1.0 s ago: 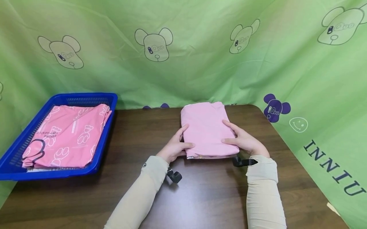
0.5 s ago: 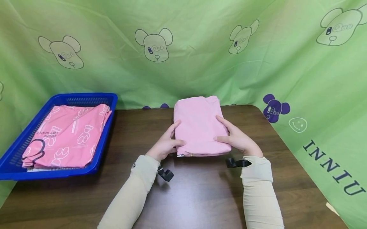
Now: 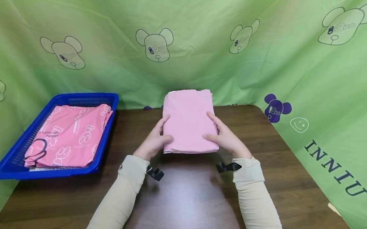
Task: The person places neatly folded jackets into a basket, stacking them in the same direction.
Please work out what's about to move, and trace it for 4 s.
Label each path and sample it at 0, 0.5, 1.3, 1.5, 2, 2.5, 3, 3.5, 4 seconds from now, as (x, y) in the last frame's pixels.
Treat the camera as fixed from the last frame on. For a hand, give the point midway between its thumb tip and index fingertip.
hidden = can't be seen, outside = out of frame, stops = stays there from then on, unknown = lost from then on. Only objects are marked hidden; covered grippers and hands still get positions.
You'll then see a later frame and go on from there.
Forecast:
folded light pink jacket: (189, 122) (175, 116) (133, 108) (120, 107) (87, 108) (70, 120) (70, 126) (72, 129) (72, 130)
left hand: (181, 127) (165, 121) (120, 115) (106, 114) (71, 113) (52, 121) (57, 126) (61, 133) (61, 133)
right hand: (215, 124) (202, 120) (164, 115) (153, 115) (125, 117) (105, 127) (106, 127) (104, 134) (103, 134)

